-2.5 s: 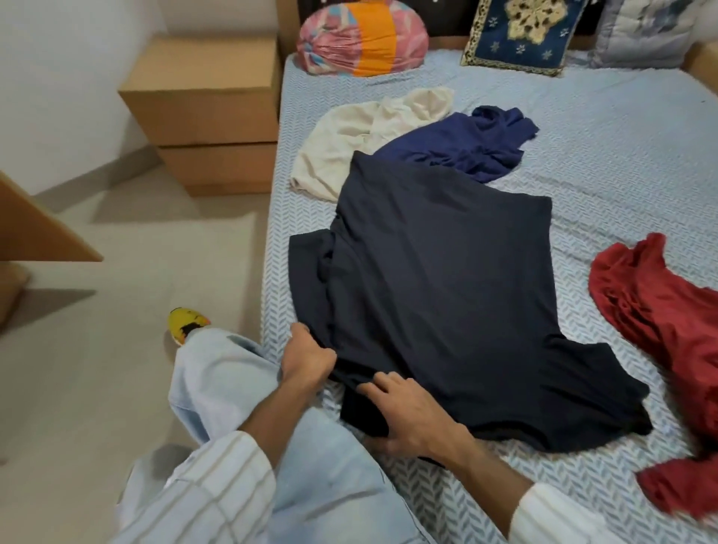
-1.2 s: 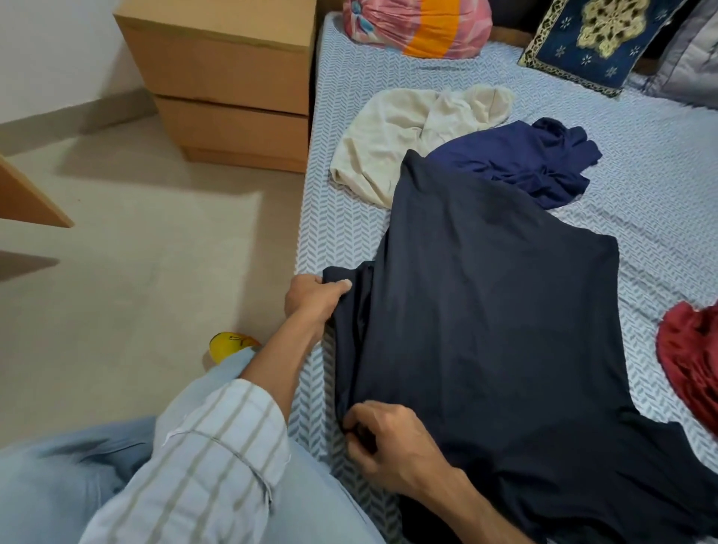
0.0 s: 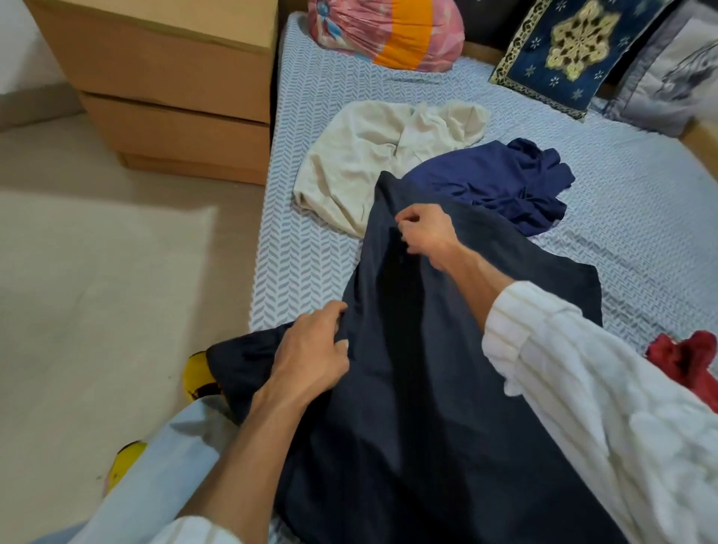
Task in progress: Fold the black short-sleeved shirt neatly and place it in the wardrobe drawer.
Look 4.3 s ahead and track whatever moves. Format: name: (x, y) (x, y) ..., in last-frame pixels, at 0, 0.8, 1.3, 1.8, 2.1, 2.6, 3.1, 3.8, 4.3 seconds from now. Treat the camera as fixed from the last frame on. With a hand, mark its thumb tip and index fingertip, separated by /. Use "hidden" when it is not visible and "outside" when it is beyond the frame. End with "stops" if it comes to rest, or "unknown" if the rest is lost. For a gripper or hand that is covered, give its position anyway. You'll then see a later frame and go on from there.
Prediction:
black short-sleeved polo shirt: (443, 387) (426, 363) (425, 361) (422, 359) (420, 357) (481, 373) (500, 423) (534, 432) (521, 421)
left hand: (344, 337)/(348, 311) (343, 318)/(334, 326) (342, 321)/(332, 326) (331, 318)/(329, 328) (326, 310)/(314, 321) (321, 308)/(307, 304) (251, 370)/(233, 376) (476, 540)/(476, 495) (350, 528)/(370, 445)
right hand: (410, 225)/(394, 222) (407, 180)/(416, 186) (403, 175)/(405, 180) (400, 162)/(403, 164) (388, 175)/(392, 176) (379, 323)/(381, 304) outside/(316, 520) (457, 375)/(415, 411) (453, 411)/(455, 403)

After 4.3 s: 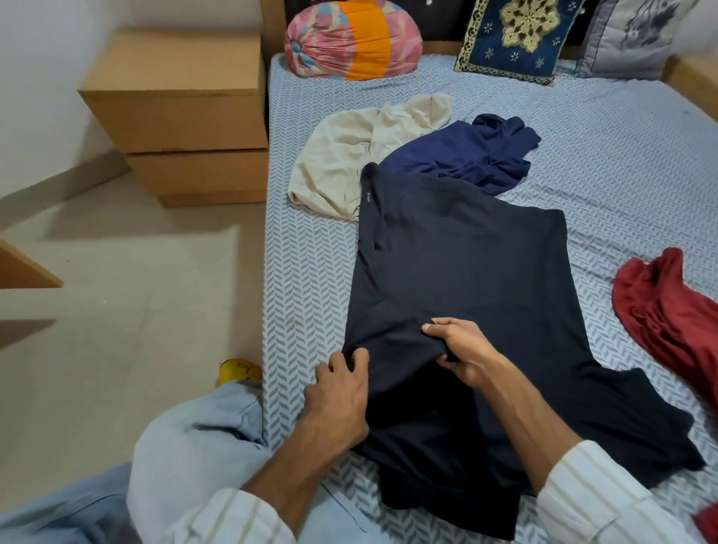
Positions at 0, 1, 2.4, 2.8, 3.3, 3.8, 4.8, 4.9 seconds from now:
black short-sleeved polo shirt: (471, 325) (480, 328) (484, 316) (480, 344) (482, 352) (480, 350) (475, 347) (468, 349)
left hand: (348, 415)/(358, 358) (385, 274)/(381, 277) (409, 204)/(398, 205) (388, 368)/(358, 376) (370, 429)/(350, 412) (372, 430)/(348, 423) (514, 385)/(512, 364) (543, 389)/(538, 368)
right hand: (422, 330)/(424, 324) (413, 309)/(422, 310) (422, 315)/(437, 321) (420, 315)/(438, 319) (469, 372)/(474, 366) (478, 380)/(496, 367) (652, 431)/(666, 457) (648, 432)/(661, 443)

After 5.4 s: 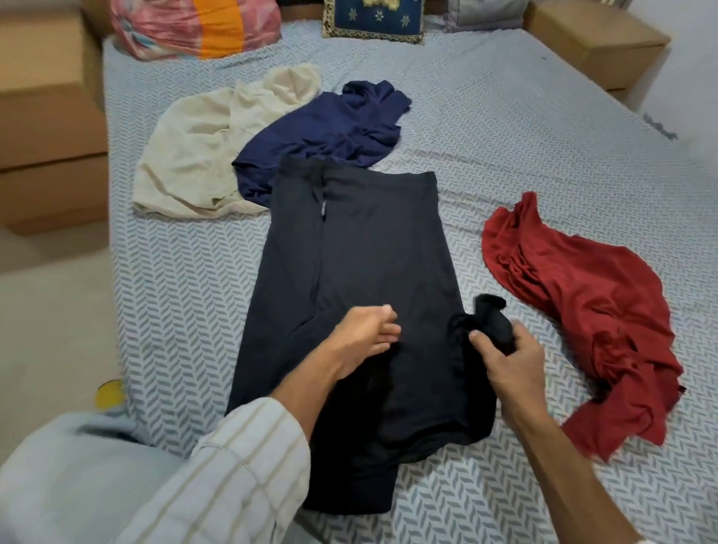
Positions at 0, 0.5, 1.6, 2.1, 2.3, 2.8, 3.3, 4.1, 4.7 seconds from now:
black short-sleeved polo shirt: (353, 331) (331, 331) (337, 324) (330, 313) (332, 312) (331, 314) (334, 312) (315, 336) (318, 340)
left hand: (390, 311)/(398, 322) (312, 320)/(317, 317) (339, 311)/(329, 316) (325, 314)/(311, 315) (326, 312)/(315, 315) (326, 311)/(316, 318) (325, 312)/(318, 320) (287, 364)/(255, 365) (269, 383)/(245, 393)
right hand: (470, 334)/(483, 340) (280, 425)/(283, 391) (380, 203)/(383, 206) (341, 167)/(343, 163) (329, 167)/(329, 171) (316, 168)/(323, 164) (318, 160)/(341, 157) (353, 437)/(350, 381) (402, 439)/(403, 393)

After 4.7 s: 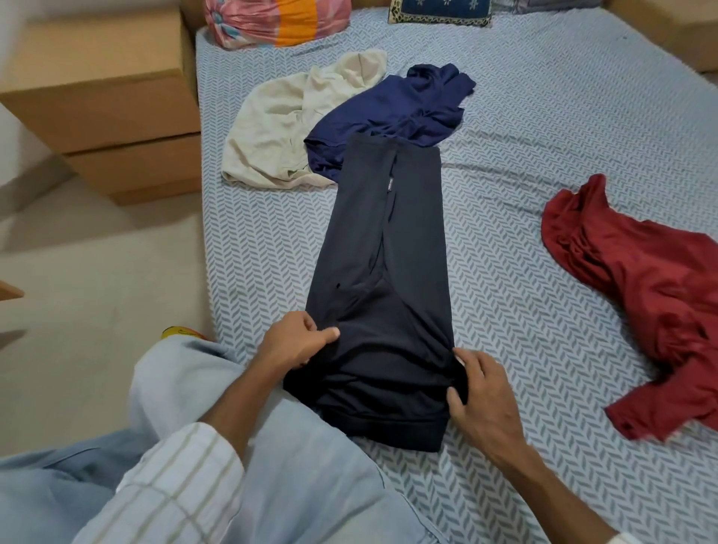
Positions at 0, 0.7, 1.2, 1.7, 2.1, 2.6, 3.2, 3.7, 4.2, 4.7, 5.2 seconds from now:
black short-sleeved polo shirt: (379, 297) (382, 306) (382, 305) (381, 300) (384, 282) (384, 264) (387, 259) (380, 292) (380, 300) (379, 319) (377, 352)
left hand: (335, 329)/(314, 335) (286, 386)/(283, 368) (283, 391)/(279, 373) (309, 309)/(304, 299) (340, 192)/(340, 189) (368, 147)/(355, 149) (362, 154)/(357, 150) (322, 223)/(334, 210) (352, 189)/(343, 191) (343, 206)/(339, 193) (283, 324)/(299, 320)
right hand: (451, 395)/(455, 354) (456, 404)/(466, 393) (450, 409)/(460, 395) (442, 276)/(450, 279) (430, 186)/(436, 190) (432, 162)/(436, 165) (440, 151)/(440, 150) (453, 251)/(444, 239) (434, 209)/(439, 213) (445, 217)/(450, 202) (452, 369)/(447, 358)

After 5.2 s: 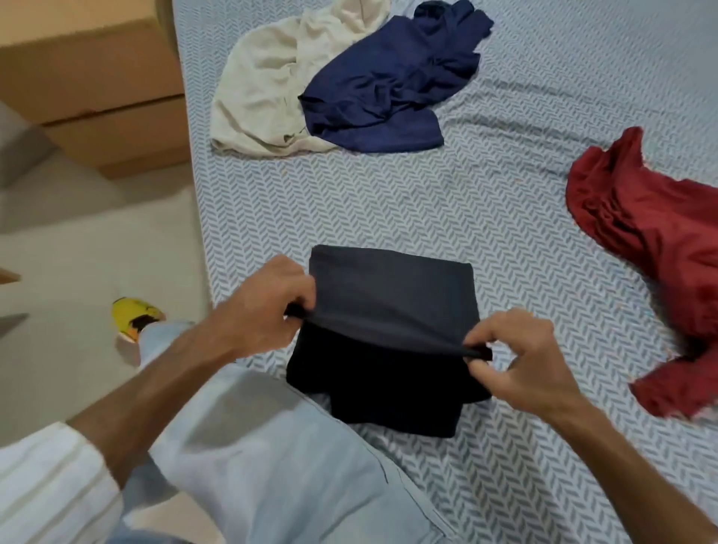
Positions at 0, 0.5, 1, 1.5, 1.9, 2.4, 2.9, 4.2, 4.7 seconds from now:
black short-sleeved polo shirt: (390, 339) (387, 343) (388, 343) (360, 206) (362, 266) (371, 308) (376, 316) (371, 316) (370, 313)
left hand: (288, 311)/(304, 307) (302, 356)/(311, 352) (355, 326)/(335, 305) (299, 243)/(301, 207) (313, 303)/(299, 278) (302, 374)/(326, 364) (345, 268)/(350, 254) (300, 273)/(278, 263) (292, 278)/(279, 297)
right hand: (473, 355)/(467, 344) (445, 374)/(448, 371) (416, 328)/(441, 315) (418, 240)/(415, 197) (418, 298)/(415, 275) (448, 363)/(431, 364) (433, 263)/(417, 242) (438, 268)/(450, 261) (440, 267)/(449, 270)

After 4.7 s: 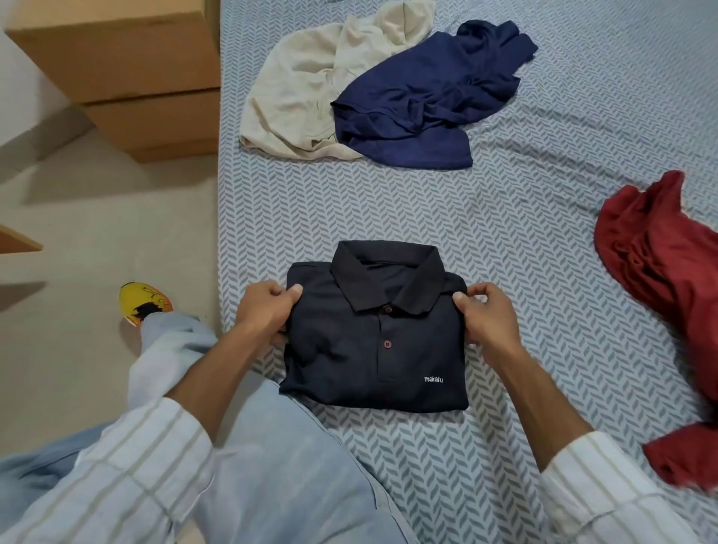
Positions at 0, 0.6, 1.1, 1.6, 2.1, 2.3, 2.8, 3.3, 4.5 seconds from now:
black short-sleeved polo shirt: (376, 331) (376, 337) (374, 340) (368, 321) (181, 313) outside outside outside hidden
left hand: (302, 285)/(286, 302) (295, 394)/(298, 375) (319, 310)/(293, 326) (317, 294)/(320, 288) (76, 360)/(73, 304) outside outside outside unknown
right hand: (453, 292)/(463, 296) (442, 401)/(439, 379) (432, 304)/(453, 331) (425, 291)/(415, 284) (254, 256)/(244, 221) (59, 307)/(37, 268) outside outside unknown

